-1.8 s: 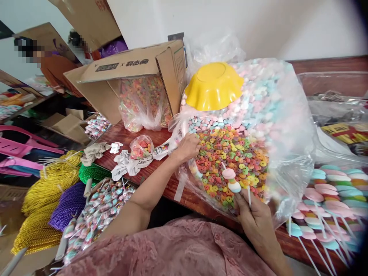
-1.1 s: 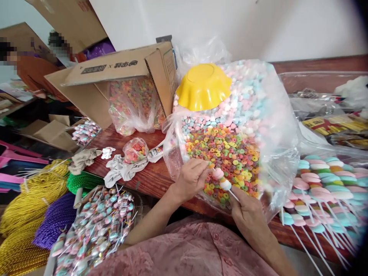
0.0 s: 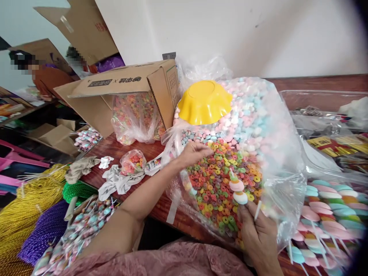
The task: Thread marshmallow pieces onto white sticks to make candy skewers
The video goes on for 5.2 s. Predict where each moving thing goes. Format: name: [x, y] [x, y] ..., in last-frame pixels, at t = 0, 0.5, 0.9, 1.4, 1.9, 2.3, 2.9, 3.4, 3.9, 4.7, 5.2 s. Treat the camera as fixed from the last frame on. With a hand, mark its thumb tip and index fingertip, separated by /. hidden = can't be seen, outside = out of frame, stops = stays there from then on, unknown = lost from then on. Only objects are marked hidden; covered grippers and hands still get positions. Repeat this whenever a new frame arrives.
marshmallow candy skewer: [238, 192] [236, 200] [222, 208] [221, 216] [220, 215] [217, 214] [223, 208] [325, 201] hidden hidden hidden
white skewer stick: [258, 210] [255, 222] [239, 230] hidden hidden hidden hidden hidden hidden [244, 204] [237, 207]
small pink marshmallow: hidden [199, 141] [200, 183] [202, 191] [205, 200] [207, 193] [221, 189] [314, 183] hidden hidden hidden
left hand: [213, 154]/[213, 156] [200, 145]/[203, 141] [203, 187]/[202, 176] [207, 201]/[202, 185] [208, 206]/[211, 200] [206, 197]/[207, 194] [219, 192]/[222, 188] [221, 189]/[222, 182] [191, 157]/[195, 158] [189, 138]/[190, 138] [197, 142]/[198, 144]
right hand: [239, 207]/[236, 216] [239, 216]/[233, 213] [232, 229]/[226, 236] [235, 240]/[223, 234] [236, 235]/[225, 233] [229, 234]/[219, 238] [225, 223]/[224, 237] [364, 247]/[351, 246] [264, 219]/[263, 203] [252, 224]/[244, 211] [246, 228]/[238, 217]

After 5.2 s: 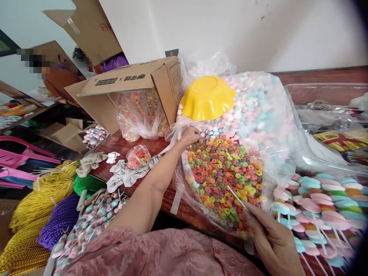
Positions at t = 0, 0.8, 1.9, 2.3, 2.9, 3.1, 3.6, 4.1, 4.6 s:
white skewer stick: [237, 198] [215, 177] [219, 198] [221, 201] [226, 205] [243, 208] [242, 214] [237, 214] [228, 203]
pink marshmallow: hidden [209, 179] [208, 191] [209, 195] [219, 197] [234, 198] [232, 206] [228, 201] [225, 196]
white and pink marshmallow: hidden [218, 182] [232, 186] stops
left hand: [198, 138]/[200, 139] [214, 182]/[213, 179] [208, 192]/[210, 187] [210, 196]/[213, 193] [217, 195]/[221, 190] [228, 196]/[225, 190] [233, 208]/[238, 207] [232, 208]/[233, 200] [229, 203]/[231, 198]
right hand: [246, 217]/[238, 207] [217, 189]/[214, 185] [237, 215]/[224, 198] [241, 221]/[227, 204] [237, 221]/[226, 209] [258, 231]/[248, 217] [262, 238]/[247, 221] [248, 231]/[237, 215] [233, 217]/[224, 204]

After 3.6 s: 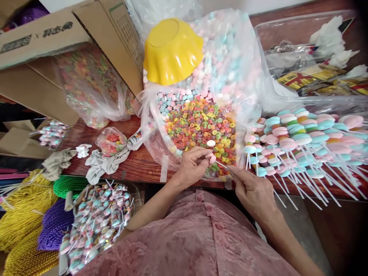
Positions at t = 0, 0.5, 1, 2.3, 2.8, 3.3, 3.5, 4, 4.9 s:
white skewer stick: [221, 163] [217, 164] [207, 157] [206, 154] [205, 155] [205, 161] [207, 162] [218, 158] [217, 153]
pink marshmallow: [212, 159] [208, 156] [204, 152] [205, 152] [203, 152] [201, 160] [202, 159] [218, 157] [217, 153]
orange gummy ring: hidden hidden hidden [193, 145] [194, 146] [194, 153] [196, 155] [202, 153] [214, 150]
left hand: [212, 160]/[216, 158] [211, 160]/[212, 154] [208, 157]/[209, 152] [193, 146]/[193, 147] [193, 148]/[189, 137] [196, 157]/[194, 148] [198, 160]/[197, 149] [219, 154]/[216, 140] [164, 112]/[164, 117]
right hand: [237, 175]/[226, 167] [226, 174]/[217, 165] [213, 166]/[204, 159] [215, 163]/[207, 157] [211, 162]/[203, 158] [216, 168]/[204, 163] [213, 168]/[202, 163] [223, 163]/[215, 162] [223, 164]/[219, 160]

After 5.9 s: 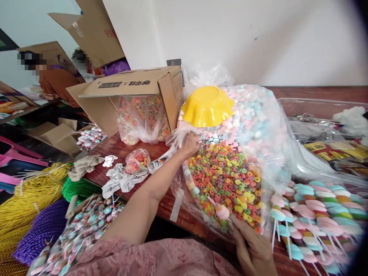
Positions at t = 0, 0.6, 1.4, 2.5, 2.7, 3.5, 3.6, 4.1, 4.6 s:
white skewer stick: [222, 212] [230, 204] [230, 213] [225, 211] [223, 211] [235, 214] [251, 213] [253, 215] [246, 214]
pink marshmallow: [222, 212] [229, 203] [229, 213] [222, 206] [220, 207] [234, 213] [250, 212] [253, 215] [246, 214]
white and pink marshmallow: hidden [214, 184] [213, 192] [212, 193] [211, 192] [228, 201] [244, 198] [246, 202] [239, 202]
orange gummy ring: [219, 207] [224, 198] [225, 206] [217, 201] [222, 202] [244, 205] [247, 205] [249, 209] [242, 208]
left hand: [199, 143]/[201, 142] [215, 188]/[216, 181] [215, 196]/[211, 187] [213, 198]/[213, 195] [216, 200]/[214, 187] [225, 212]/[231, 196] [219, 194]/[223, 178] [217, 173]/[222, 175] [217, 172]/[217, 175]
right hand: [234, 229]/[227, 220] [239, 221]/[231, 212] [240, 230]/[232, 220] [230, 225]/[221, 212] [228, 223]/[219, 212] [237, 222]/[231, 226] [250, 221]/[245, 226] [255, 226]/[249, 221] [250, 225]/[244, 221]

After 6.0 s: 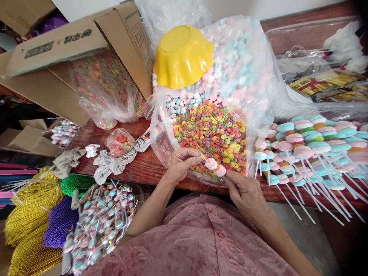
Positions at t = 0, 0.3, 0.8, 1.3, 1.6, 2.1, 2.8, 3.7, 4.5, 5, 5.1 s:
white skewer stick: [220, 171] [220, 173] [229, 173] [238, 165] [223, 168] [217, 166] [219, 168] [234, 165] [236, 159] [230, 163] [226, 163]
pink marshmallow: [220, 171] [220, 173] [229, 173] [238, 165] [223, 168] [217, 166] [219, 168] [234, 165] [236, 159] [230, 163] [226, 163]
white and pink marshmallow: [211, 163] [212, 165] [223, 165] [231, 156] [215, 159] [209, 158] [214, 162] [228, 158] [231, 151] [227, 153] [222, 154]
yellow gummy ring: [202, 157] [204, 160] [219, 160] [228, 152] [212, 156] [205, 154] hidden [225, 155] [229, 147] [225, 148] [219, 149]
left hand: [203, 160]/[200, 159] [204, 162]/[201, 155] [223, 161]/[222, 158] [220, 149]/[217, 153] [211, 154]/[208, 152] [205, 151]/[206, 153] [213, 157]/[221, 157] [182, 112]/[183, 114] [186, 116]/[186, 117] [183, 132]/[188, 126] [184, 132]/[191, 127]
right hand: [225, 177]/[222, 184] [226, 179]/[226, 189] [234, 180]/[227, 182] [244, 177]/[235, 171] [232, 178]/[223, 171] [226, 177]/[219, 173] [219, 175]/[213, 171] [236, 175]/[232, 168] [233, 165]/[231, 175] [227, 171]/[228, 182] [224, 170]/[223, 180]

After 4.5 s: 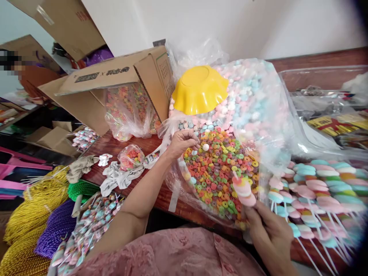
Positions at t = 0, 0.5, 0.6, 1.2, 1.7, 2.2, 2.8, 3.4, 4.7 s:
white skewer stick: [247, 199] [240, 202] [235, 201] [221, 180] [217, 183] [220, 198] [225, 202] [205, 204] [246, 203]
pink marshmallow: [247, 199] [240, 202] [235, 201] [221, 180] [217, 183] [220, 198] [225, 202] [205, 203] [246, 202]
white and pink marshmallow: [242, 188] [237, 190] [232, 189] [216, 169] [210, 173] [210, 189] [215, 192] [201, 190] [234, 189]
blue and white marshmallow: hidden [195, 152] [195, 152] [195, 154] [194, 157] [192, 174] [198, 179] [199, 177] [224, 176]
orange gummy ring: hidden hidden hidden hidden hidden [215, 194] [220, 197] [203, 196] [240, 196]
yellow gummy ring: [240, 182] [236, 183] [229, 183] [213, 163] [206, 168] [206, 184] [210, 188] [201, 184] [229, 183]
left hand: [197, 141]/[197, 142] [193, 156]/[198, 151] [194, 155]/[201, 151] [194, 155]/[203, 154] [196, 161]/[197, 152] [192, 181]/[192, 168] [201, 184]/[198, 172] [195, 180]/[203, 176] [215, 182]/[216, 170]
right hand: [243, 205]/[241, 216] [237, 211]/[237, 223] [233, 209]/[232, 220] [218, 189]/[220, 198] [218, 192]/[218, 202] [226, 208]/[222, 211] [231, 212]/[224, 210] [213, 212]/[207, 215] [254, 215]/[240, 210]

